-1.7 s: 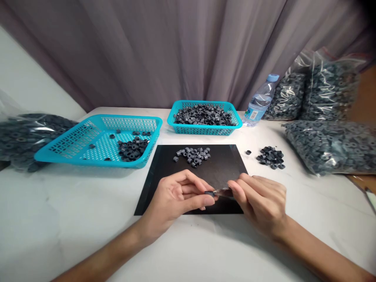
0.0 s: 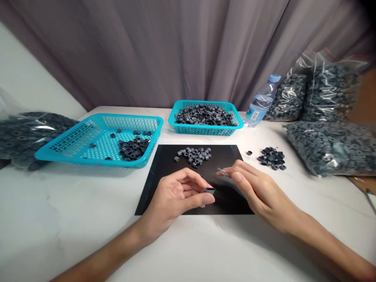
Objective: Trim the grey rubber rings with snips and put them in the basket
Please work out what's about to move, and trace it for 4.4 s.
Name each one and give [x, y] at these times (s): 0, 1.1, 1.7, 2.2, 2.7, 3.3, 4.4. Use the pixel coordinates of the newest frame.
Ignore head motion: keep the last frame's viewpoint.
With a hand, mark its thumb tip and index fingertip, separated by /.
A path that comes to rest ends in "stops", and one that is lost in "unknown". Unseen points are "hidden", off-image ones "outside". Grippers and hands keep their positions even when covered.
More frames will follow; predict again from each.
metal snips: [226, 173] [223, 186] [222, 187] [224, 185] [222, 188] stops
right hand: [234, 175]/[225, 182] [232, 190]/[219, 185] [231, 192]/[217, 185] [233, 191]/[218, 183] [230, 193]/[216, 185] [229, 194]/[217, 188] [230, 194]/[215, 185]

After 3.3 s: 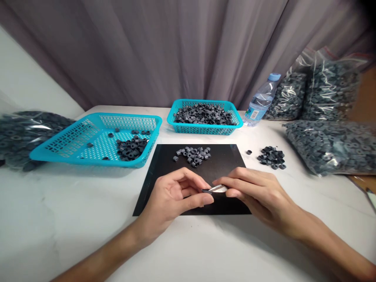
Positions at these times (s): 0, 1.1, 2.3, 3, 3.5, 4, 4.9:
metal snips: [220, 189] [220, 188] [220, 190] [218, 191] [232, 165] [224, 166] [224, 165]
grey rubber ring: [207, 192] [206, 192] [206, 191] [206, 193] [207, 191] [207, 188] [204, 182]
left hand: [216, 200]/[205, 191] [216, 199]/[204, 191] [213, 199]/[203, 188] [216, 202]/[205, 191] [214, 200]/[203, 189] [207, 198]/[209, 190] [205, 187]/[203, 180]
right hand: [229, 194]/[217, 188] [230, 195]/[214, 185] [230, 196]/[215, 184] [227, 198]/[214, 187] [240, 173]/[225, 166] [227, 169]/[223, 163] [228, 168]/[224, 163]

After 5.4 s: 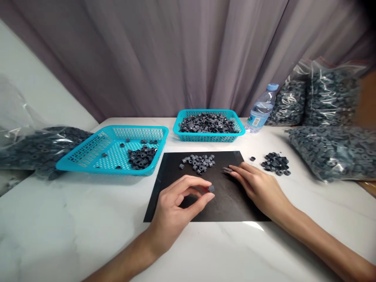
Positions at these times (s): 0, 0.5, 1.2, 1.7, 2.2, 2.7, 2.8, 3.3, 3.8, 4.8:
metal snips: [229, 171] [223, 185] [226, 177] [224, 180] [219, 190] stops
grey rubber ring: [211, 189] [208, 189] [205, 186] [202, 188] [206, 190] [206, 191] [206, 191] [207, 192] stops
left hand: [211, 195]/[210, 187] [211, 194]/[206, 188] [205, 190]/[202, 183] [205, 190]/[201, 188] [207, 193]/[205, 191] [208, 193]/[206, 192] [208, 193]/[206, 192] [208, 195]/[206, 195] stops
right hand: [232, 174]/[229, 170] [232, 190]/[219, 185] [234, 182]/[223, 178] [233, 186]/[220, 181] [227, 194]/[214, 186] [226, 196]/[212, 185] [226, 197]/[212, 186] [226, 196]/[213, 186] [226, 197]/[212, 187] [227, 195]/[216, 188]

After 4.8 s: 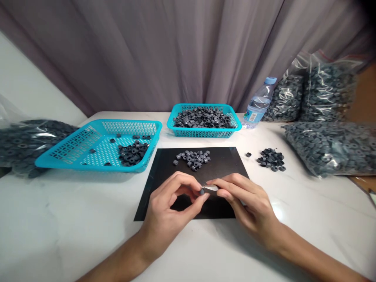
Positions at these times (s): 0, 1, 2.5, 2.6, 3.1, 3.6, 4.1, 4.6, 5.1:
metal snips: [212, 189] [222, 171] [217, 175] [217, 175] [217, 174] [218, 173] [218, 173] [219, 193] [260, 149]
grey rubber ring: [201, 192] [199, 178] [200, 186] [200, 187] [201, 186] [202, 188] [201, 188] [208, 192] hidden
left hand: [203, 194]/[201, 194] [200, 177]/[203, 178] [201, 179]/[213, 191] [201, 179]/[212, 192] [201, 179]/[213, 192] [201, 180]/[213, 193] [201, 180]/[212, 192] [210, 189]/[211, 201] [175, 168]/[176, 161]
right hand: [221, 193]/[210, 185] [231, 177]/[218, 170] [225, 179]/[214, 171] [225, 179]/[214, 171] [226, 179]/[215, 171] [226, 178]/[217, 171] [227, 178]/[216, 170] [215, 196]/[210, 199] [259, 152]/[260, 154]

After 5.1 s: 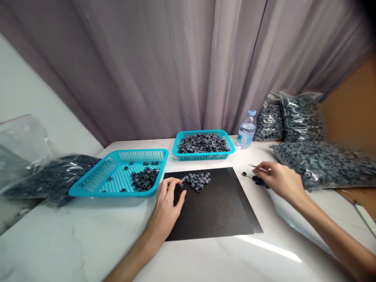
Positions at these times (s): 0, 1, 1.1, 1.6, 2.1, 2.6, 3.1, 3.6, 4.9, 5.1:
metal snips: [257, 168] [237, 181] [235, 184] [234, 185] stops
grey rubber ring: [182, 185] [200, 199] [200, 200] [202, 201] [201, 196] [205, 199] stops
left hand: [184, 190]/[185, 183] [203, 199]/[200, 195] [203, 200]/[201, 194] [202, 199]/[206, 195] [201, 196]/[203, 192] [207, 201]/[208, 192] [208, 199]/[207, 196] [205, 196]/[210, 195] [205, 200]/[210, 193] [205, 199]/[211, 195]
right hand: [257, 171]/[258, 172] [237, 182]/[244, 188] [235, 185]/[241, 192] [235, 185]/[240, 192] [234, 186]/[241, 193] [236, 185]/[241, 192] [236, 187]/[239, 191] stops

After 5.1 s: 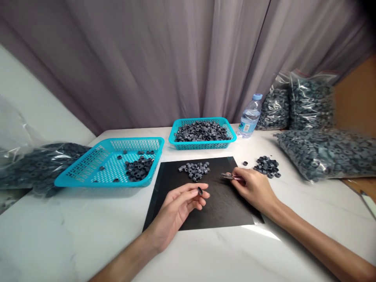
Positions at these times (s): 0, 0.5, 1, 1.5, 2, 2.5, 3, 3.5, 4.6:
grey rubber ring: [200, 191] [202, 194] [204, 191] [202, 191] [202, 193] [202, 192] [202, 192] [203, 193] [207, 197]
left hand: [201, 190]/[207, 186] [201, 191]/[204, 191] [204, 192]/[207, 188] [201, 190]/[209, 193] [204, 194]/[204, 192] [207, 197]/[204, 190] [205, 196]/[203, 189] [206, 196]/[205, 186] [209, 198]/[211, 193]

